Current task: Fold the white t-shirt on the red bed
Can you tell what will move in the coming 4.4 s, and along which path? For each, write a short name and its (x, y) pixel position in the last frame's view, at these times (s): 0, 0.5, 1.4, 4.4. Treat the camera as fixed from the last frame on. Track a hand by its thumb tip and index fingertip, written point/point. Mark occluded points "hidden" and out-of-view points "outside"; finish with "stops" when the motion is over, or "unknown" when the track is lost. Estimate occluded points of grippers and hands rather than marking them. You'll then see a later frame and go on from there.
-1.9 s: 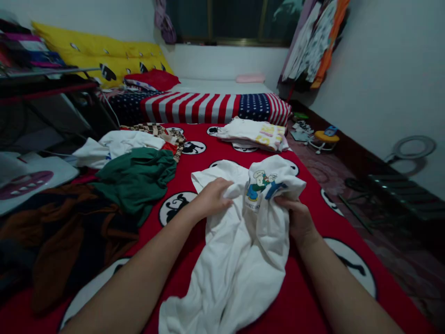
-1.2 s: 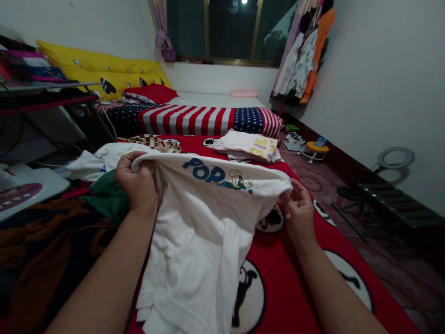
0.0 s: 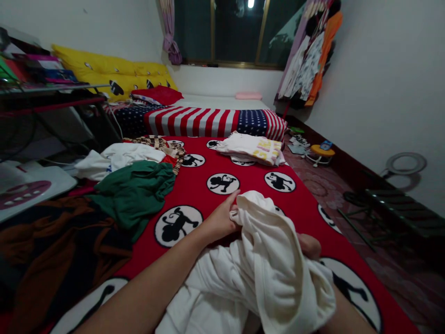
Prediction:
white t-shirt with cartoon print: (257, 269) (227, 233) (202, 202) (188, 236)
left hand: (248, 226)/(248, 194) (170, 167)/(163, 159) (184, 170)/(179, 158) (189, 176)/(179, 111)

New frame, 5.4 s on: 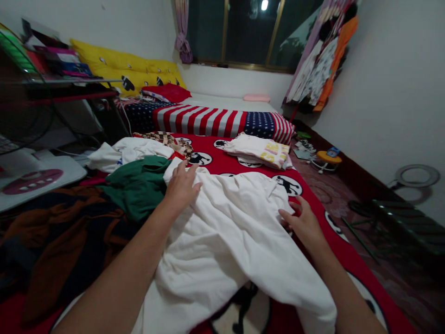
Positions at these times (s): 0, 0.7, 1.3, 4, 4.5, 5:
white t-shirt with cartoon print: (226, 237) (229, 248) (226, 216) (240, 251) (245, 233) (248, 232)
left hand: (201, 183)/(199, 167) (199, 200)/(201, 186) (195, 162)/(175, 132) (199, 300)/(215, 281) (237, 200)/(232, 185) (237, 200)/(233, 185)
right hand: (277, 209)/(291, 195) (287, 211)/(287, 202) (292, 200)/(322, 181) unknown

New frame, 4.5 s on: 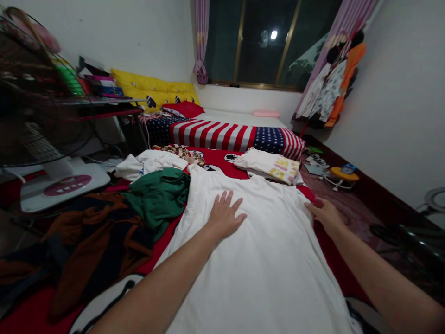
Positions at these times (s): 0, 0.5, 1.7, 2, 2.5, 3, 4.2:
white t-shirt with cartoon print: (254, 250) (257, 250) (240, 249) stops
green garment: (160, 197) (160, 197) (145, 191) (149, 194) (143, 197) (137, 198) (137, 198)
left hand: (246, 215)/(242, 199) (246, 215)/(242, 199) (184, 187)/(183, 170) (183, 192)/(184, 183) (135, 174)/(142, 165) unknown

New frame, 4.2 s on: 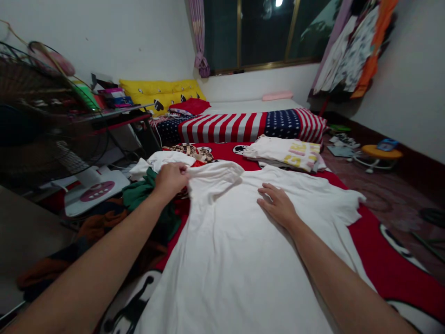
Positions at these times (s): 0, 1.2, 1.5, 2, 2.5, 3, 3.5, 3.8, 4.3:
white t-shirt with cartoon print: (254, 243) (254, 240) (251, 230) (261, 228) (261, 252) (261, 252) (258, 251) (254, 250) (247, 238)
left hand: (186, 177)/(188, 175) (219, 172)/(210, 161) (224, 176)/(222, 171) (235, 166)/(233, 151) (190, 220)/(190, 217) (187, 230)/(180, 238) (178, 245)/(174, 235) (171, 271)/(169, 267) (167, 274)/(166, 273)
right hand: (259, 200)/(258, 192) (282, 180)/(288, 168) (279, 177)/(281, 173) (288, 165)/(295, 158) (353, 239)/(351, 231) (359, 259)/(369, 268) (369, 265)/(369, 258) (326, 230)/(322, 224) (280, 173)/(276, 167)

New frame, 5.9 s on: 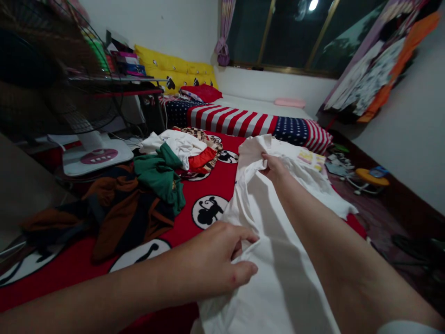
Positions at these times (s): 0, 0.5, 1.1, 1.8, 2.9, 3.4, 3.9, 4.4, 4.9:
white t-shirt with cartoon print: (275, 237) (275, 225) (281, 242) (282, 237) (277, 225) (274, 221) (272, 213) (279, 216) (285, 231)
left hand: (255, 270)/(259, 246) (272, 332)/(277, 325) (220, 261)/(218, 258) (215, 287)/(222, 289) (261, 202)/(255, 185) stops
right hand: (260, 156)/(260, 153) (266, 172)/(269, 168) (278, 213)/(271, 205) (284, 255)/(273, 255) (284, 183)/(282, 178) (285, 173)/(287, 173) (249, 158)/(244, 156) (248, 169)/(250, 160) unknown

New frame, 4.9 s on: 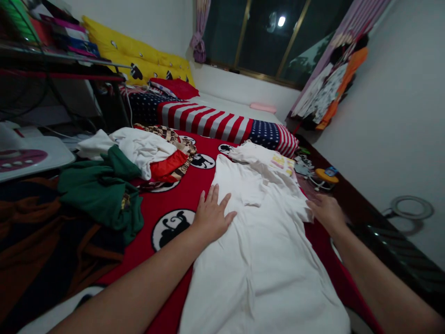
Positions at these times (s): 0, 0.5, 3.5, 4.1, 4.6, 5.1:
white t-shirt with cartoon print: (261, 241) (261, 242) (238, 246) (244, 234) (243, 226) (246, 228)
left hand: (235, 212)/(230, 194) (235, 211)/(229, 194) (263, 217)/(261, 196) (263, 221)/(259, 200) stops

